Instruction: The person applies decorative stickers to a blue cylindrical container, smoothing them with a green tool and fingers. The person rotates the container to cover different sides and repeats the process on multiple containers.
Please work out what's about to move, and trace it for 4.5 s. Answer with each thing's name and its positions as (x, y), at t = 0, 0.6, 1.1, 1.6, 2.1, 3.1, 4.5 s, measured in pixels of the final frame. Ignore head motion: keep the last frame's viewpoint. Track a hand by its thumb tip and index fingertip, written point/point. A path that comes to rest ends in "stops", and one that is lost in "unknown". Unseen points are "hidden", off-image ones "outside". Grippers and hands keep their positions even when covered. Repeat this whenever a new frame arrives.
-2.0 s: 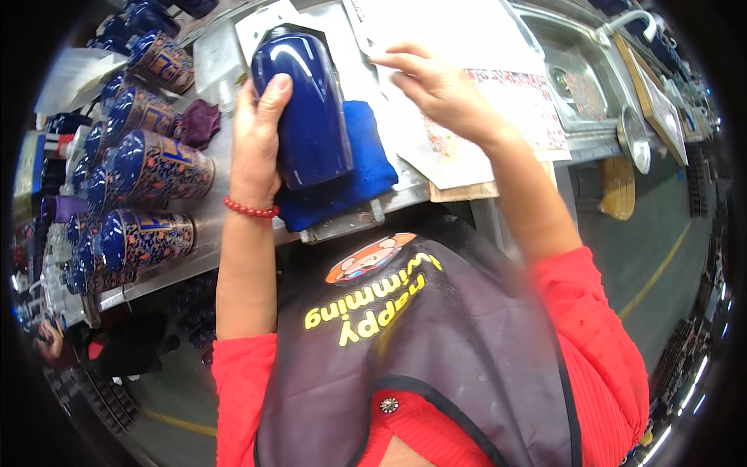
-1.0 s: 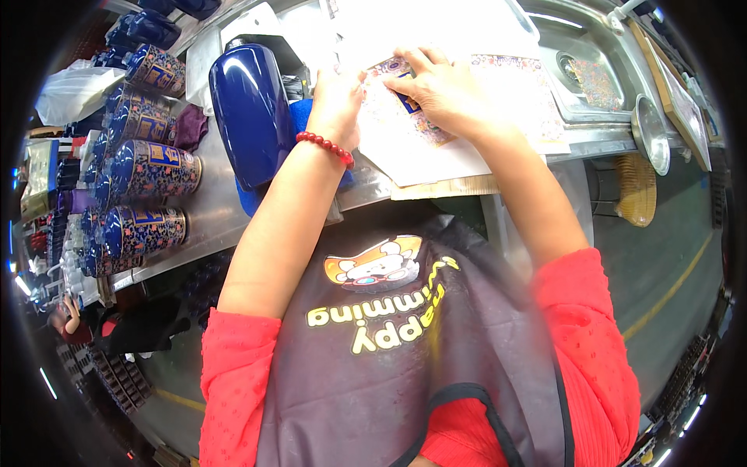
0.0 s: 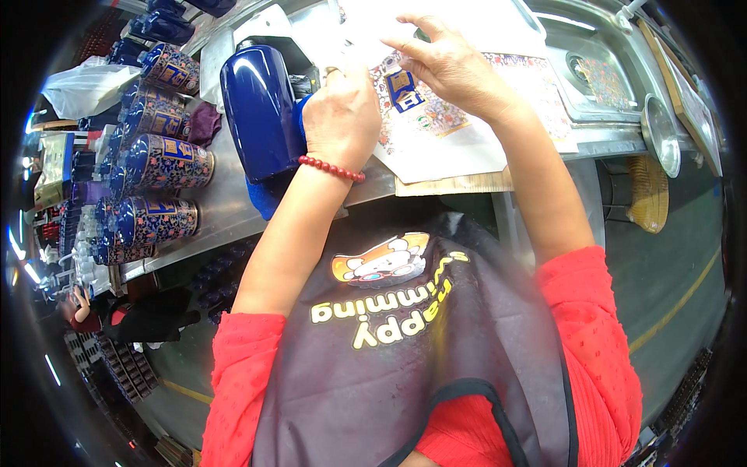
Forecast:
dark blue glossy bottle: (261, 111) (261, 111) (279, 114) (256, 98) (261, 100) (293, 112) (264, 112)
floral sticker with gold characters: (409, 96) (405, 74) (429, 20) (431, 23) (410, 9) (272, 3) (272, 119)
left hand: (369, 82)/(357, 80) (362, 77)/(352, 67) (298, 194)/(240, 133) (221, 149)/(204, 113) (233, 153)/(215, 119) (299, 186)/(260, 143) (232, 94)/(243, 100)
right hand: (408, 63)/(384, 42) (406, 30)/(415, 30) outside (437, 4)/(443, 1) outside outside (274, 66)/(298, 54)

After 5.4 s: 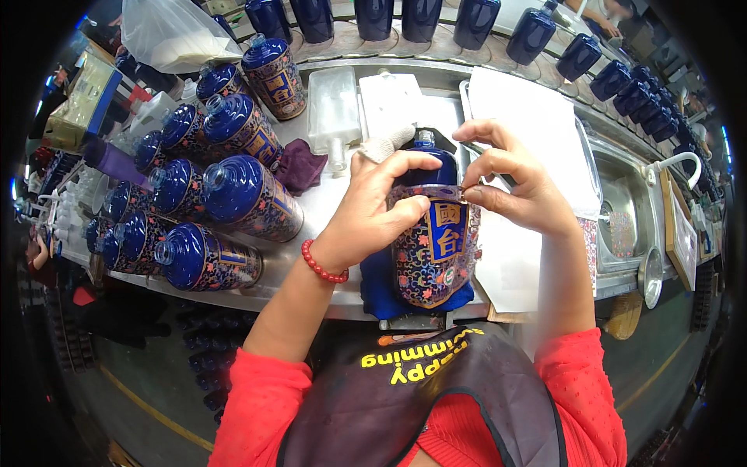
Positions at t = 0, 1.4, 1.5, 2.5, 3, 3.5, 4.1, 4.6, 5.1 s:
floral sticker with gold characters: (439, 243) (439, 241) (439, 241) (435, 234) (425, 216) (426, 218) (426, 223) stops
left hand: (422, 199)/(428, 175) (400, 202)/(387, 191) (399, 202)/(386, 191) (393, 177)/(391, 189) (378, 170)/(373, 149) (428, 269)/(411, 199) (427, 245)/(396, 170) (415, 244)/(373, 171) unknown
right hand: (465, 201)/(470, 189) (467, 189)/(493, 183) (467, 189)/(493, 183) (459, 177)/(478, 176) (453, 158)/(461, 161) (455, 159)/(455, 164) (456, 175)/(464, 177) (478, 173)/(477, 151) (448, 241)/(457, 187)

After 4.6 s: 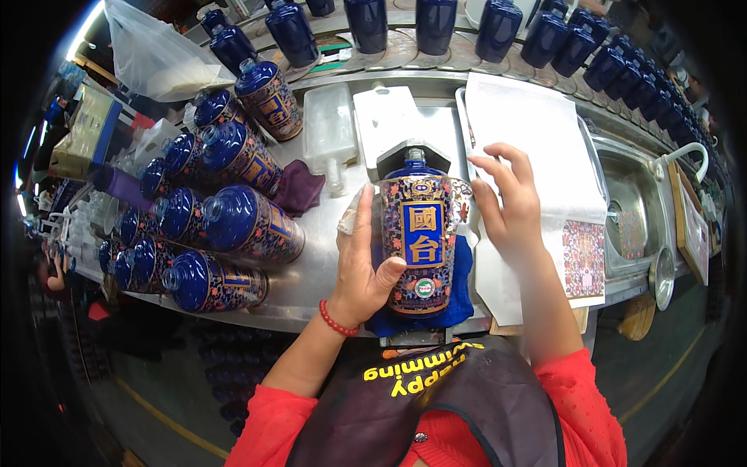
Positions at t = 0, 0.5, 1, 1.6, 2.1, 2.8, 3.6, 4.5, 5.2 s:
right hand: (473, 187)/(470, 165) (443, 258)/(450, 204) (445, 292)/(458, 231) (437, 316)/(445, 265) (440, 313)/(436, 277) (440, 247)/(450, 185) (441, 246)/(447, 184) (442, 305)/(447, 203) (413, 183)/(411, 162)

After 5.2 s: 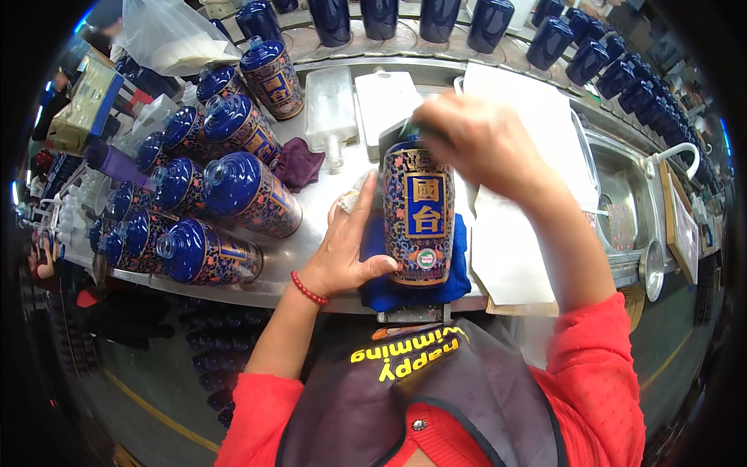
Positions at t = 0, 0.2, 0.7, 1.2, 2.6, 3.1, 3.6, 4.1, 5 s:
green plastic squeegee: (430, 132) (444, 126) (466, 203) (461, 136) (475, 260) (480, 254) (482, 261) (479, 267) (475, 269)
left hand: (397, 270)/(369, 174) (402, 272)/(375, 179) (419, 278)/(415, 198) (407, 237)/(379, 155) (416, 308)/(411, 271) (406, 299)/(393, 261) (388, 292)/(393, 266) (394, 293)/(400, 276) (401, 280)/(401, 269)
right hand: (417, 155)/(416, 135) (435, 156)/(428, 138) (467, 209)/(469, 196) (450, 156)/(452, 144) (468, 260)/(476, 246) (481, 241)/(484, 232) (481, 251)/(485, 239) (477, 258)/(483, 243) (472, 263)/(479, 248)

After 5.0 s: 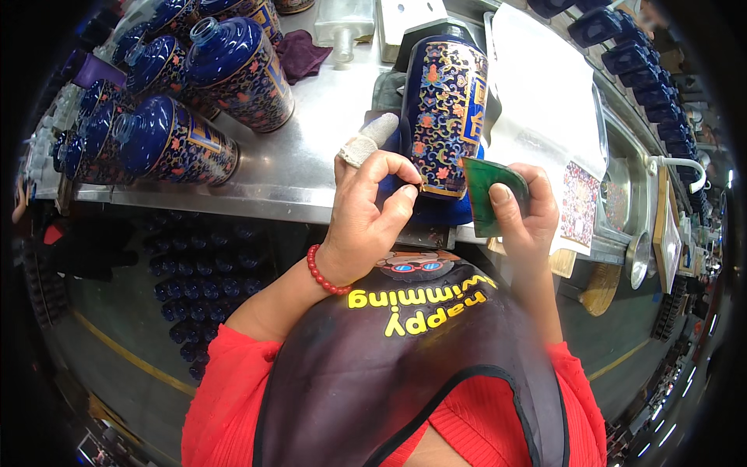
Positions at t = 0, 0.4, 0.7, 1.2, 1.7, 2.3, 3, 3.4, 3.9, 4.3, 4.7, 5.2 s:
green plastic squeegee: (491, 195) (492, 199) (494, 199) (480, 200) (461, 203) (459, 188) (457, 181) (453, 182) (492, 187) (490, 188) (486, 190) (460, 186)
left hand: (406, 193)/(409, 179) (409, 190)/(417, 177) (421, 179)/(429, 166) (423, 170)/(420, 154) (415, 155)/(412, 144) (412, 179)/(410, 152) (413, 177)/(412, 150) (404, 179)/(405, 154) (400, 180)/(400, 157) (392, 180)/(392, 159) (393, 180)/(394, 158) (388, 177)/(391, 148)
right hand: (491, 187)/(498, 174) (495, 189)/(503, 174) (497, 192)/(507, 175) (486, 221)/(490, 191) (471, 231)/(463, 205) (470, 221)/(461, 195) (473, 208)/(456, 192) (467, 216)/(456, 191) (495, 192)/(490, 166) (495, 186)/(485, 169) (489, 190)/(480, 173) (468, 193)/(457, 163)

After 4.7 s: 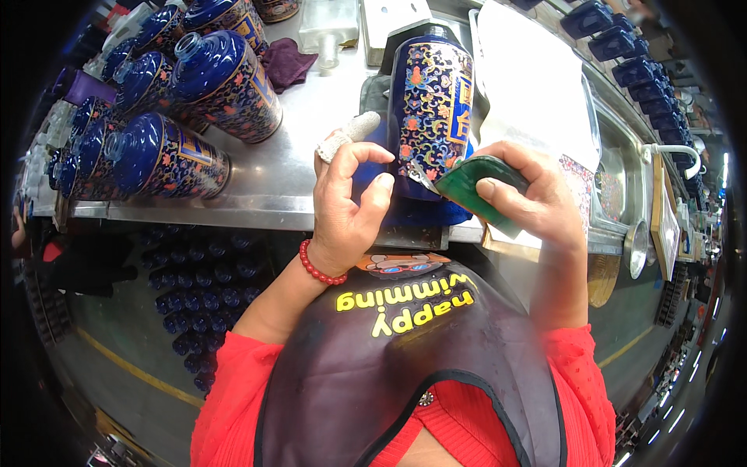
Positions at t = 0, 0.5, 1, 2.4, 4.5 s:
green plastic squeegee: (477, 189) (450, 187) (477, 190) (488, 153) hidden
left hand: (383, 184)/(384, 162) (379, 181)/(380, 152) (393, 221)/(397, 187) (430, 142)/(402, 67) (455, 174)/(434, 67)
right hand: (480, 189)/(470, 172) (458, 193)/(447, 164) (479, 187)/(474, 167) (496, 149)/(495, 130) (427, 201)/(455, 138)

